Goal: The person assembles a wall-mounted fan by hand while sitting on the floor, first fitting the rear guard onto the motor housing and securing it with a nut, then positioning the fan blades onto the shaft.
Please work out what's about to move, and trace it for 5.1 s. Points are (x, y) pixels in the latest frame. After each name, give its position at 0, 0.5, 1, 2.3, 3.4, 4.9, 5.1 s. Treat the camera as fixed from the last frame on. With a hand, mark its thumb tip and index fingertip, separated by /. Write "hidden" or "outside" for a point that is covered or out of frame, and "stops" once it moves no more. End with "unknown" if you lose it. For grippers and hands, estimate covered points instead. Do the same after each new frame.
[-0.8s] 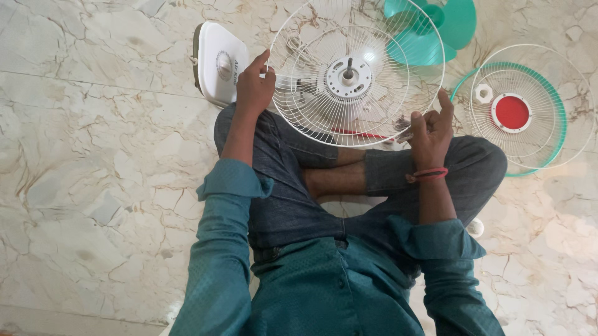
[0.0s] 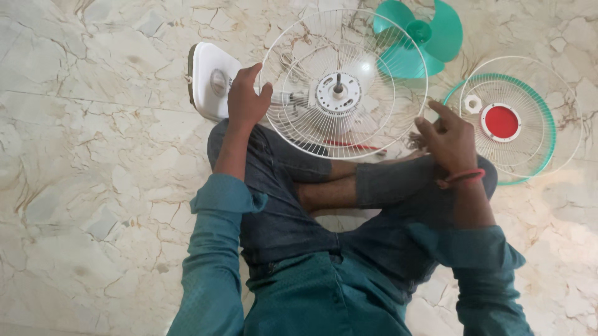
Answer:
left hand: (270, 85)/(261, 61) (323, 106)/(322, 95) (330, 107)/(330, 91) (334, 109)/(333, 89) (331, 99)/(332, 80) (266, 52)/(264, 44) (264, 57)/(263, 49)
right hand: (418, 120)/(432, 103) (431, 103)/(433, 92) (429, 90)/(429, 74) (449, 73)/(446, 70) (418, 91)/(434, 63) (432, 94)/(429, 84) (419, 102)/(420, 90)

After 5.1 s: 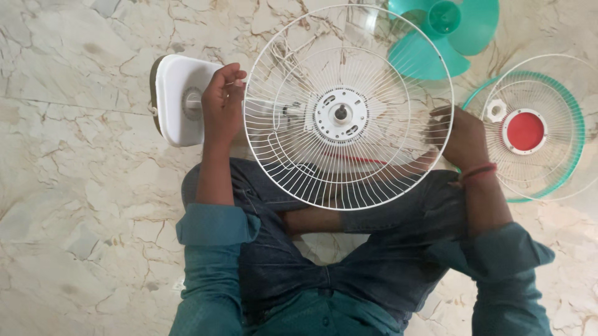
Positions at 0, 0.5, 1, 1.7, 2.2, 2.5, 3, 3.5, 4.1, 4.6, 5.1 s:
white plastic guard lock nut: (496, 110) (496, 110) (507, 112) (381, 93) (344, 114) (346, 116) (344, 118) (347, 115) stops
left hand: (241, 80)/(239, 66) (239, 91)/(243, 83) (247, 87)/(252, 83) (221, 73)/(240, 71) (237, 70)/(253, 70) (241, 72)/(256, 72) (244, 73)/(258, 73) (265, 91)/(266, 80) stops
right hand: (432, 128)/(435, 114) (421, 98)/(428, 89) (497, 107)/(512, 118) (378, 119)/(376, 67) (350, 134)/(335, 94) (353, 136)/(341, 99) (334, 137)/(351, 108) (355, 131)/(359, 108) (346, 137)/(373, 114) (366, 139)/(380, 123) (352, 135)/(345, 98)

